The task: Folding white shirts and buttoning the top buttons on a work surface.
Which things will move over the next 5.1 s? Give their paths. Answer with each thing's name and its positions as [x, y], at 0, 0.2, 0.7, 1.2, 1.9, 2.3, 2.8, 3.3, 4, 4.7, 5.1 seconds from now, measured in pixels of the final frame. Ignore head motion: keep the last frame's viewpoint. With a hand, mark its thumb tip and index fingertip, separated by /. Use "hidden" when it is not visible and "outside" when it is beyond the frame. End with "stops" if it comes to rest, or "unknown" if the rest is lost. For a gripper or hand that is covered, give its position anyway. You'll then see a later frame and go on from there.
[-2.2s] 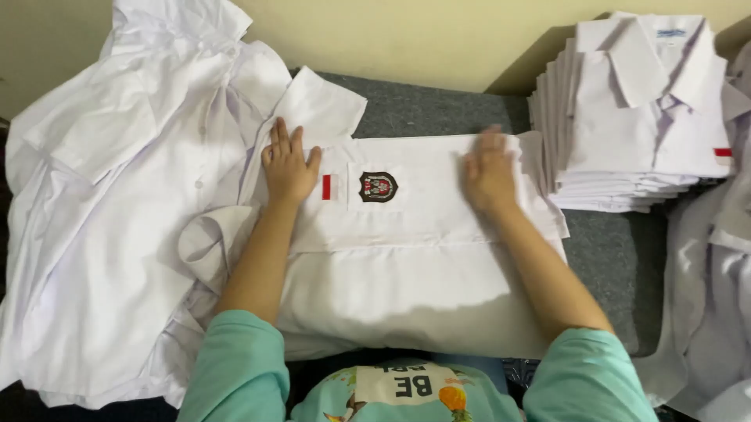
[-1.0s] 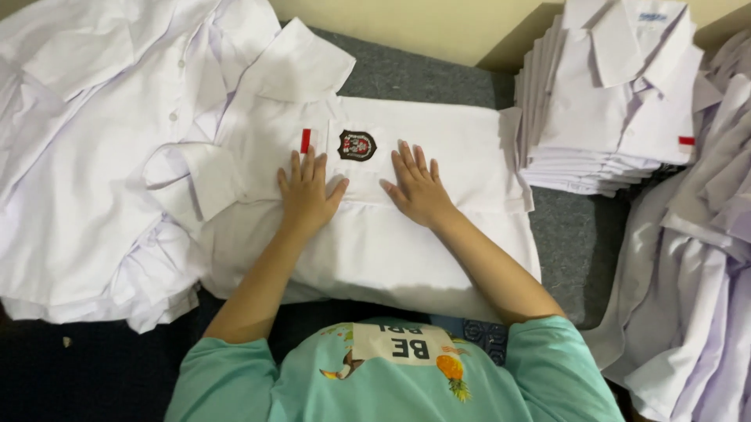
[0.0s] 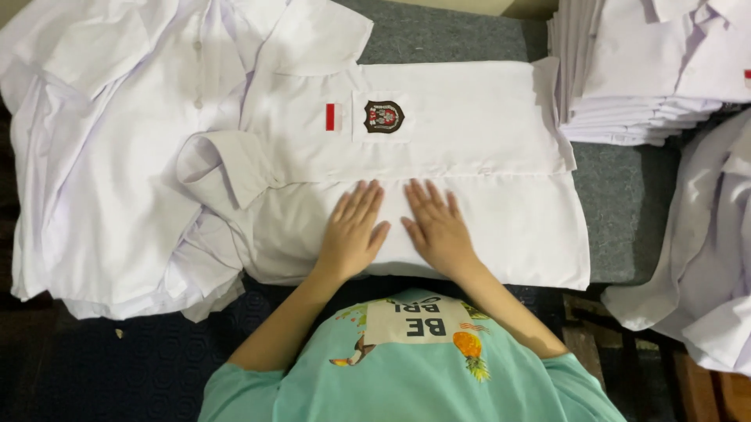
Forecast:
white shirt with crest and flag patch: [390, 173] [392, 174] [388, 175] [387, 177] [377, 182] [375, 182] [376, 173] [371, 169] stops
left hand: [389, 226]/[384, 191] [351, 228]/[342, 194] [311, 220]/[283, 195] [330, 223]/[309, 194] [260, 199]/[273, 170] [266, 173]/[272, 170] [257, 160]/[262, 160] [266, 153]/[250, 159] [275, 160]/[273, 151] [271, 163]/[277, 157] [271, 166]/[273, 160]
right hand: [403, 223]/[404, 187] [467, 207]/[474, 181] [524, 209]/[548, 186] [522, 216]/[538, 194] [512, 204]/[540, 178] [326, 219]/[317, 211] [282, 182]/[287, 174] [272, 182]/[275, 175] [279, 180]/[280, 174] [279, 174]/[284, 170] [281, 174]/[286, 170]

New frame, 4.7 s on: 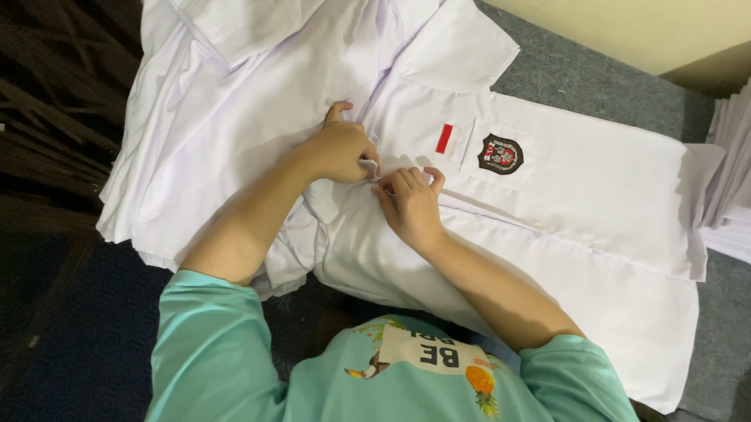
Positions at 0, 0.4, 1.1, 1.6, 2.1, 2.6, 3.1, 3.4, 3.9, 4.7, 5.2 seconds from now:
left hand: [371, 174]/[377, 168] [370, 177]/[373, 170] [372, 183]/[371, 178] [368, 184]/[371, 180] [369, 190]/[372, 182] [372, 188]/[370, 180] [371, 182]/[374, 178] [369, 193]/[369, 183] [357, 179]/[362, 179] [376, 155]/[339, 128] [335, 150]/[325, 118]
right hand: [377, 189]/[385, 188] [378, 189]/[385, 188] [380, 191]/[386, 190] [379, 189]/[385, 186] [383, 188]/[385, 187] [384, 186]/[384, 185] [387, 180]/[383, 184] [385, 185]/[385, 185] [390, 195]/[392, 186] [390, 193]/[391, 181] [412, 189]/[401, 193]

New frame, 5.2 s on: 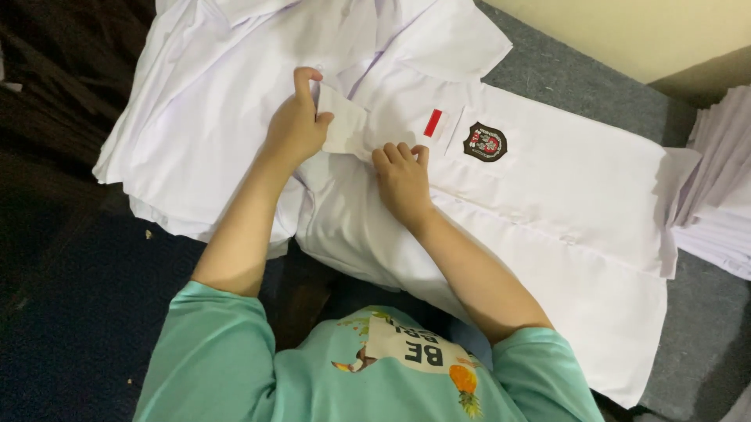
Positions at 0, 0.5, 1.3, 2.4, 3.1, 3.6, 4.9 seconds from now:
left hand: [323, 117]/[316, 84] [330, 103]/[319, 73] [366, 167]/[364, 135] [404, 183]/[408, 174] [407, 178]/[411, 171] [410, 177]/[411, 173] [413, 185]/[411, 169]
right hand: [395, 165]/[383, 167] [379, 174]/[386, 179] [416, 162]/[421, 131] [413, 190]/[416, 185] [411, 193]/[413, 189] [413, 190]/[418, 188] [416, 181]/[423, 184]

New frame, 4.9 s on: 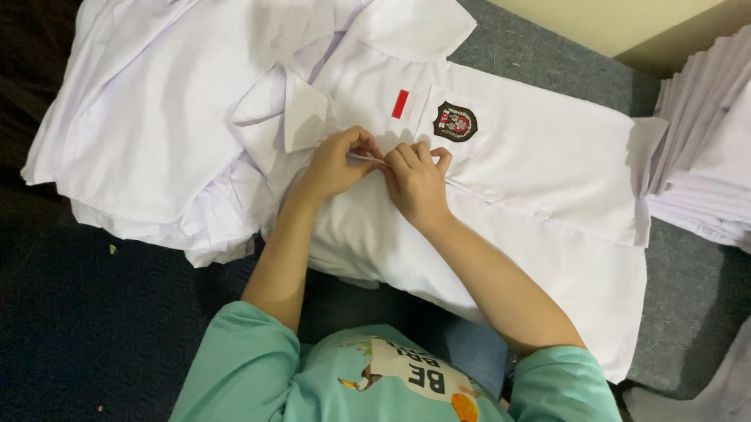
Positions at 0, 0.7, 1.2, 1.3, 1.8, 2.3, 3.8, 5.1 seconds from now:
left hand: [380, 168]/[377, 150] [379, 172]/[369, 165] [382, 169]/[377, 160] [385, 169]/[376, 161] [365, 147]/[360, 138] [373, 161]/[352, 116] [431, 171]/[432, 168] [434, 177]/[435, 171]
right hand: [384, 164]/[391, 166] [387, 159]/[389, 163] [385, 161]/[387, 166] [386, 162]/[388, 166] [476, 164]/[486, 157] [585, 195]/[603, 169] [437, 190]/[434, 185] [443, 178]/[452, 177]

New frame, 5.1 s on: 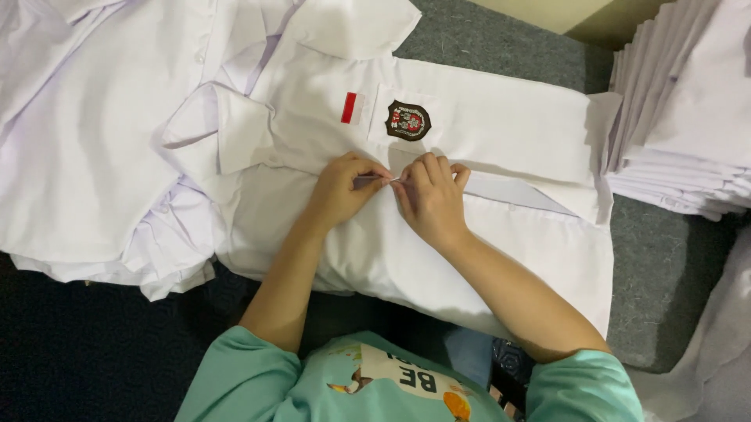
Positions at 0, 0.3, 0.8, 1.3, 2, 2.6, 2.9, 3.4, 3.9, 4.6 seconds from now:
left hand: [389, 182]/[389, 175] [387, 189]/[387, 177] [388, 182]/[388, 175] [386, 183]/[384, 184] [385, 187]/[388, 181] [339, 175]/[319, 138] [294, 167]/[281, 133] [355, 176]/[370, 144] [450, 192]/[449, 188] [453, 182]/[456, 180]
right hand: [398, 182]/[406, 180] [397, 182]/[401, 184] [395, 175]/[399, 179] [397, 179]/[399, 182] [404, 186]/[408, 185] [580, 221]/[572, 201] [591, 228]/[574, 201] [577, 236]/[571, 205] [462, 209]/[458, 202] [453, 206]/[457, 199]

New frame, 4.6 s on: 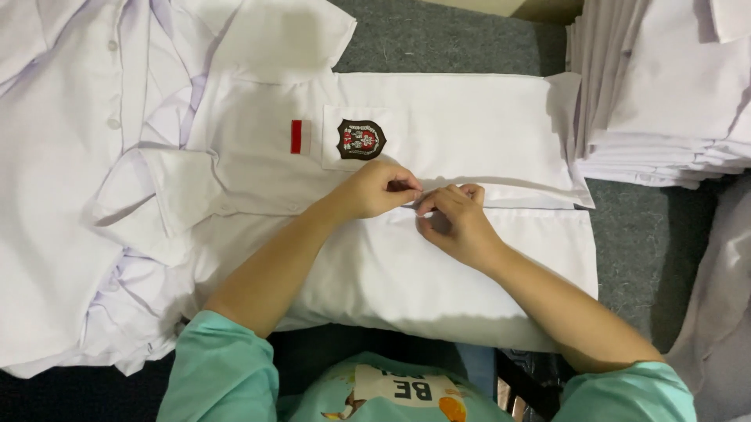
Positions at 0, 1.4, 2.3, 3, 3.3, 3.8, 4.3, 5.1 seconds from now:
left hand: [417, 198]/[421, 194] [416, 215]/[419, 207] [414, 216]/[411, 206] [434, 223]/[440, 190] [431, 213]/[434, 182] [434, 225]/[435, 180] [474, 214]/[469, 212] [476, 198]/[476, 192]
right hand: [421, 223]/[424, 217] [426, 208]/[430, 207] [428, 207]/[430, 211] [563, 218]/[556, 208] [571, 220]/[596, 211] [577, 220]/[593, 231] [499, 236]/[498, 228] [483, 223]/[487, 217]

